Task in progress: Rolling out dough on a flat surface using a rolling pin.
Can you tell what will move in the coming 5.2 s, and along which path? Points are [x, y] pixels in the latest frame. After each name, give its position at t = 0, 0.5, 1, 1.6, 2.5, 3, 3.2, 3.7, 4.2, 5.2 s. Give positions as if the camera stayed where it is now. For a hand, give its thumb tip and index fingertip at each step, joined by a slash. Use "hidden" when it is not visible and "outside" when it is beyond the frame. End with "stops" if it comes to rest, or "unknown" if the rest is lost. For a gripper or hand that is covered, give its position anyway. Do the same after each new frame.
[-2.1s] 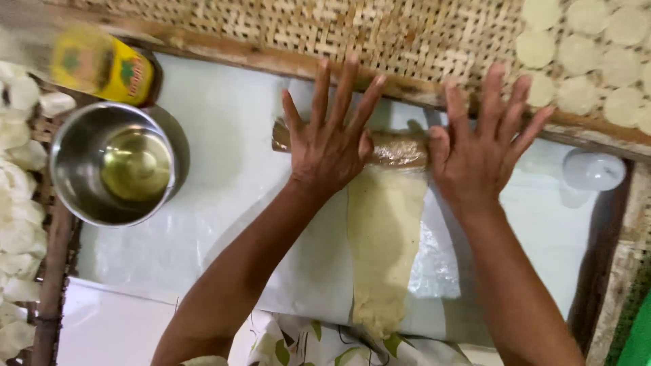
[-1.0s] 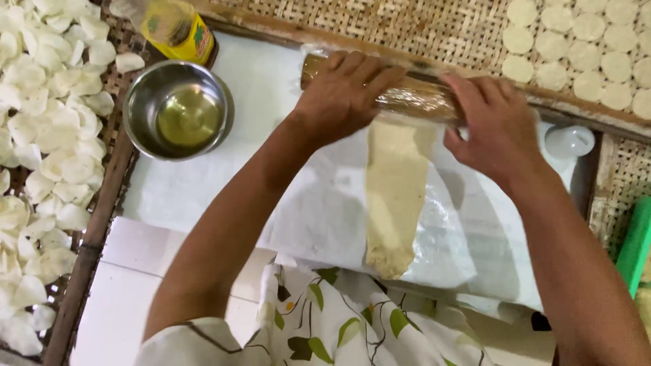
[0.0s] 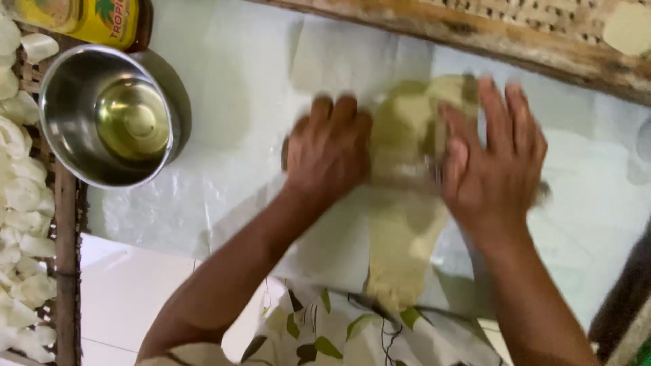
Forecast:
plastic-wrapped wooden rolling pin: [412, 172] [411, 244] [410, 168] [417, 100] [428, 146] [430, 85] [441, 70] [448, 96] [447, 237] [440, 161]
left hand: [356, 135]/[355, 135] [359, 255]/[367, 225] [365, 145]/[378, 81] [344, 51]/outside [400, 143]/[390, 84] [379, 57]/outside [391, 31]/outside [403, 119]/[433, 51] [363, 218]/[425, 214] [355, 106]/[413, 34]
right hand: [458, 139]/[444, 102] [426, 280]/[439, 234] [461, 155]/[473, 93] [486, 35]/outside [468, 129]/[487, 73] [479, 49]/outside [487, 23]/outside [460, 130]/[480, 64] [462, 262]/[480, 204] [493, 109]/[480, 82]

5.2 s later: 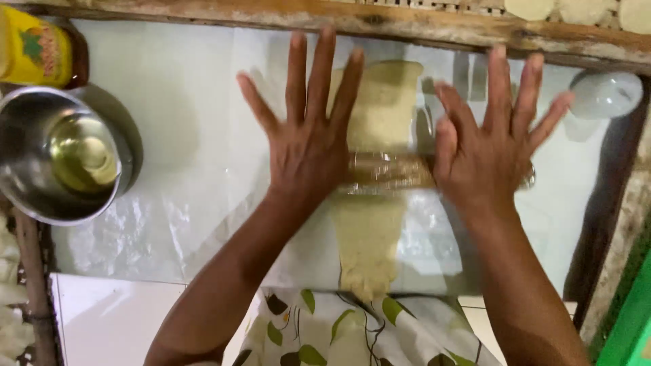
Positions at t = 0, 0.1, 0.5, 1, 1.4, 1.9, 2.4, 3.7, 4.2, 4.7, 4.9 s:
plastic-wrapped wooden rolling pin: [405, 172] [407, 178] [414, 258] [397, 225] [381, 160] [405, 146] [398, 223] [394, 76] [385, 90] [383, 183] [378, 200]
left hand: [312, 127]/[357, 50] [325, 127]/[358, 49] [340, 273]/[356, 260] [345, 243]/[333, 213] [317, 141]/[308, 58] [335, 114]/[328, 19] [370, 233]/[325, 192] [346, 24]/outside [367, 91]/[377, 34] [356, 199]/[371, 145] [421, 135]/[407, 66]
right hand: [447, 116]/[434, 87] [450, 114]/[444, 80] [438, 273]/[447, 250] [411, 242]/[417, 201] [408, 121]/[395, 74] [418, 105]/[427, 40] [427, 242]/[451, 184] [437, 22]/outside [390, 122]/[412, 54] [422, 226]/[431, 181] [419, 203]/[433, 138]

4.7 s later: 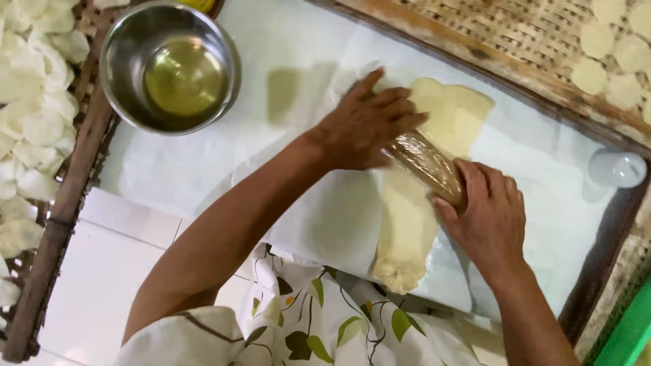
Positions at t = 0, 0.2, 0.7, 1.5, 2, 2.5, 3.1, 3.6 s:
plastic-wrapped wooden rolling pin: [419, 157] [416, 165] [398, 176] [377, 196] [447, 114] [461, 101] [456, 101] [476, 90]
left hand: [390, 168]/[426, 116] [468, 117]/[479, 57] [393, 141]/[394, 90] [344, 186]/[372, 174] [419, 106]/[431, 67] [459, 58]/[480, 6] [431, 100]/[450, 38] [436, 107]/[465, 59]
right hand: [438, 204]/[460, 162] [455, 168]/[475, 123] [395, 196]/[426, 145] [408, 240]/[403, 192] [470, 120]/[485, 78] [501, 84]/[521, 41] [485, 98]/[518, 54] [528, 92]/[546, 49]

